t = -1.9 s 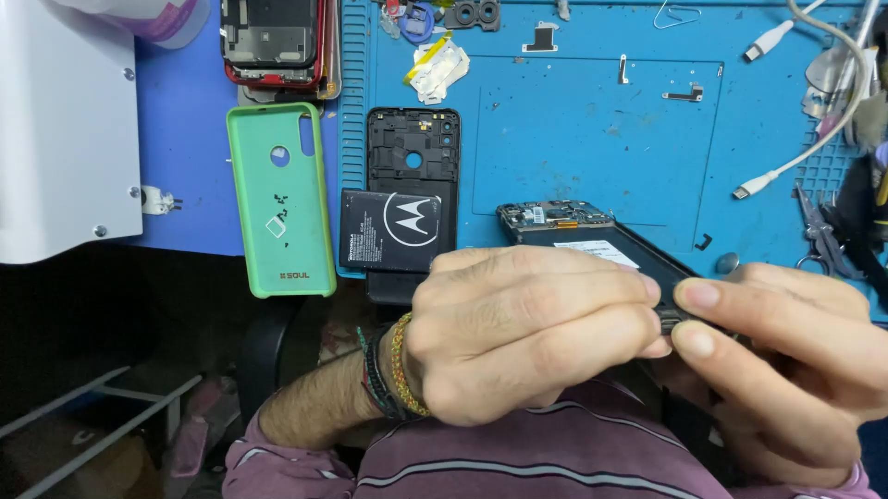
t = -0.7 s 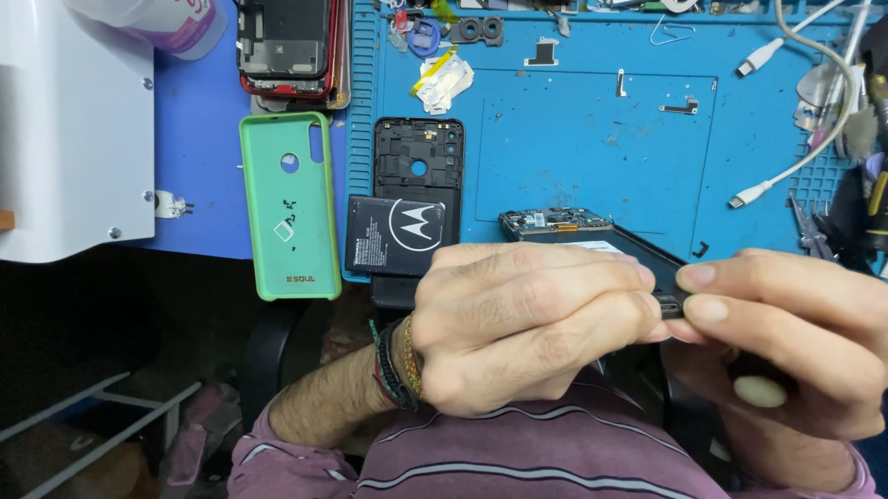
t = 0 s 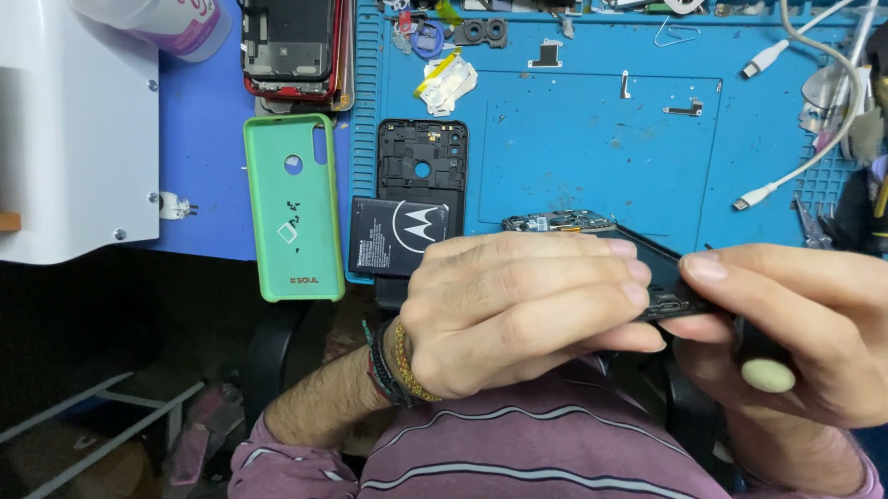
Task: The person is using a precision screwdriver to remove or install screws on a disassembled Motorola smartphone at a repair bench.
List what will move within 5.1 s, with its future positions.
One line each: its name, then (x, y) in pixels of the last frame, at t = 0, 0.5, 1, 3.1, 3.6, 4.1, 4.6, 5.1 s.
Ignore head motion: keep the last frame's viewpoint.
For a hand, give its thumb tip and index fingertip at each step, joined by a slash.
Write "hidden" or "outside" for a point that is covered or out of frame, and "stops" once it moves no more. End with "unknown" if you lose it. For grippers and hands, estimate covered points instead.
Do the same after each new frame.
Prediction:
brown-handled precision screwdriver: (760, 358) (763, 360) (771, 362) hidden hidden (817, 267) outside outside
left hand: (652, 328)/(631, 294) (651, 308)/(641, 302) (653, 315)/(644, 297) (263, 259)/(257, 262) (230, 250)/(261, 257) (281, 220)/(272, 230) (484, 292)/(479, 290) (722, 287)/(716, 289)
right hand: (692, 328)/(708, 268) (699, 314)/(707, 274) (703, 309)/(714, 272) unknown

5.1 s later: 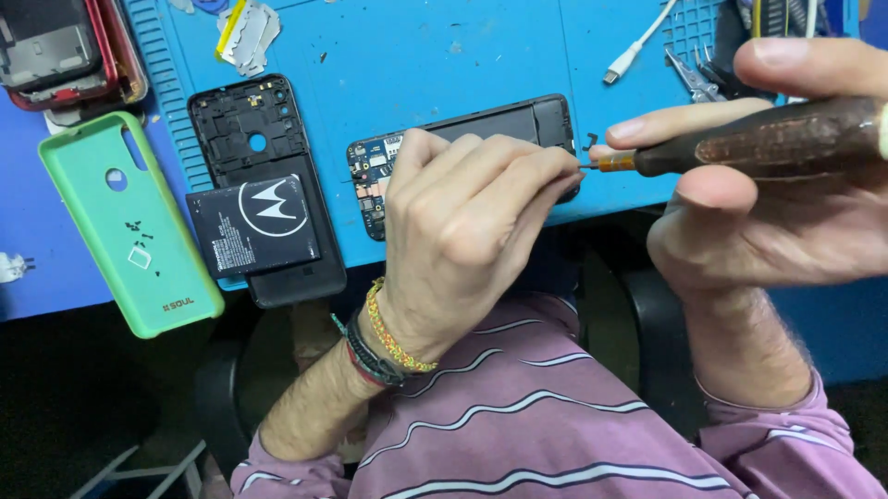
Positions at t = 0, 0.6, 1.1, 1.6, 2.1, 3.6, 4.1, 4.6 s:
opened black smartphone with exposed circuit board: (465, 133) (465, 133) (465, 133) (465, 133) (447, 156) (455, 163) stops
brown-handled precision screwdriver: (756, 147) (697, 164) (739, 176) (731, 178) (680, 198) (662, 196) (649, 177) (668, 168)
left hand: (577, 164)/(570, 168) (580, 172)/(575, 174) (589, 182)/(582, 180) (589, 191)/(582, 192) (578, 176)/(578, 187) (548, 218)/(561, 201) stops
right hand: (715, 174)/(712, 113) (714, 201)/(825, 136) (724, 213)/(791, 117) (724, 199)/(765, 122) (637, 218)/(756, 203) (632, 212)/(734, 200) (683, 225)/(722, 151) (719, 163)/(679, 121)

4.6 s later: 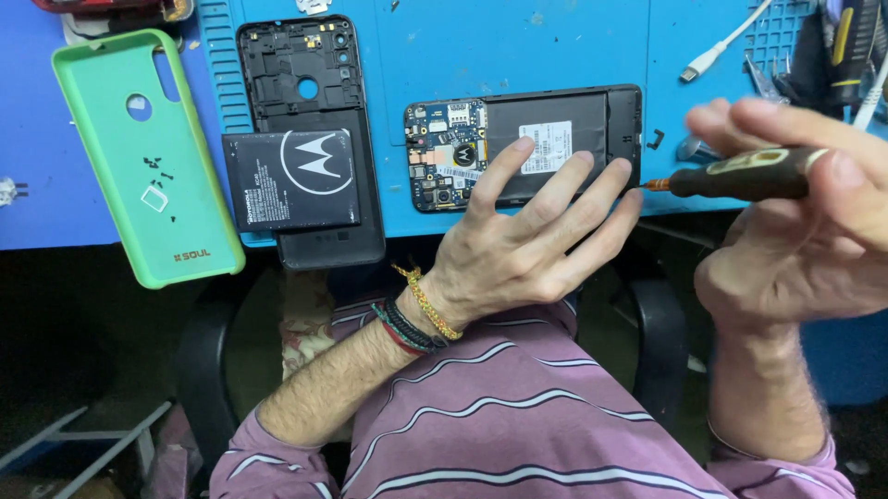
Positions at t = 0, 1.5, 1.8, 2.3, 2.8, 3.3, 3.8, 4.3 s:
brown-handled precision screwdriver: (742, 176) (738, 188) (738, 186) (737, 182) (732, 190) (729, 186) (733, 175) (738, 201)
right hand: (805, 176)/(760, 130) (714, 216)/(824, 194) (727, 209)/(842, 188) (777, 230)/(834, 173) (717, 225)/(840, 182) (723, 216)/(816, 190) (733, 219)/(820, 161) (688, 210)/(835, 178)

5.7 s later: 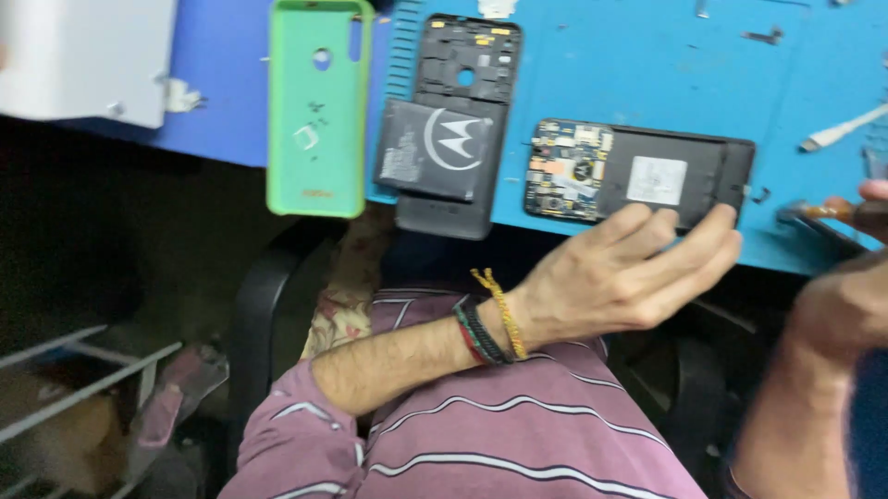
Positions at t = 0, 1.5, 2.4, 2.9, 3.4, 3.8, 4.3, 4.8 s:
opened black smartphone with exposed circuit board: (638, 177) (623, 173) stops
brown-handled precision screwdriver: (857, 215) (833, 246) (832, 250) (830, 245) (828, 239) (833, 229) (838, 233) (841, 236)
left hand: (701, 260)/(730, 239) (697, 241)/(705, 234) (706, 240)/(720, 236) (704, 239)/(722, 235) (704, 237)/(718, 233) (700, 237)/(719, 233) (705, 234)/(724, 234) (709, 236)/(726, 233)
right hand: outside/(866, 198) (837, 264)/(827, 224) (882, 279)/(838, 241) unknown

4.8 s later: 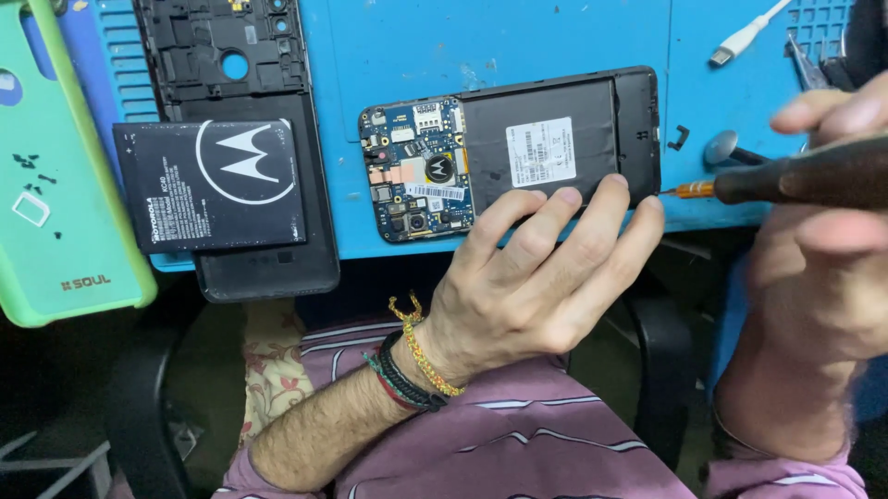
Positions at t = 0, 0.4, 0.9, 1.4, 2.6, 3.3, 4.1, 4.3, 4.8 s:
opened black smartphone with exposed circuit board: (509, 154) (508, 155) (512, 154) (509, 154) (500, 161) (497, 170) (504, 170) (512, 164) (510, 163)
brown-handled precision screwdriver: (798, 180) (790, 160) (798, 179) (799, 168) (784, 244) (675, 268) (860, 146) (846, 187) (822, 179)
left hand: (633, 222)/(655, 209) (630, 225)/(653, 211) (634, 225)/(655, 210) (628, 226)/(654, 211) (621, 236)/(636, 220) (619, 258)/(633, 227) (645, 247)/(660, 216) (637, 252)/(665, 209) (639, 252)/(664, 206)
right hand: (827, 236)/(814, 168) (853, 187)/(831, 84) (861, 209)/(831, 190) (860, 240)/(845, 142) (689, 201)/(727, 167) (681, 202)/(678, 192) outside outside/(870, 157) (803, 200)/(836, 119)

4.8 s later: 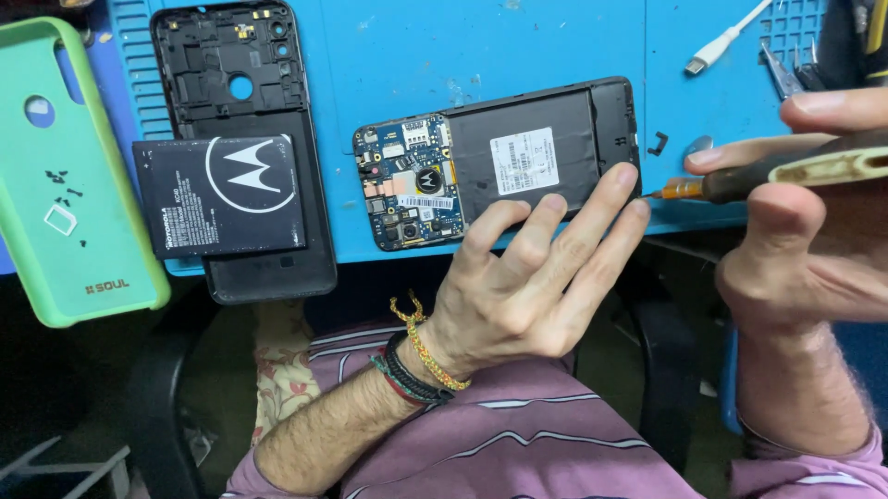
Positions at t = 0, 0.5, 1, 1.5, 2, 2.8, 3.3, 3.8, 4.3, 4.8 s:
opened black smartphone with exposed circuit board: (497, 164) (494, 164) (493, 163) (494, 162) (494, 163) (496, 164) (489, 147) (503, 158) (516, 152) (497, 162)
brown-handled precision screwdriver: (791, 172) (786, 196) (760, 168) (774, 171) (774, 157) (820, 140) (866, 142) (876, 57) (856, 89) (807, 103)
left hand: (617, 244)/(642, 201) (609, 238)/(638, 199) (608, 236)/(633, 200) (610, 233)/(637, 198) (613, 236)/(638, 200) (597, 243)/(644, 201) (696, 139)/(676, 166) (711, 131)/(668, 190) (605, 214)/(620, 197) (593, 218)/(611, 202)
right hand: (771, 192)/(804, 116) (810, 249)/(804, 236) (812, 212)/(816, 90) (828, 277)/(813, 111) (845, 232)/(853, 66) outside/(838, 134) outside (821, 86)/outside (800, 103)/(874, 50) (774, 112)/(817, 50)

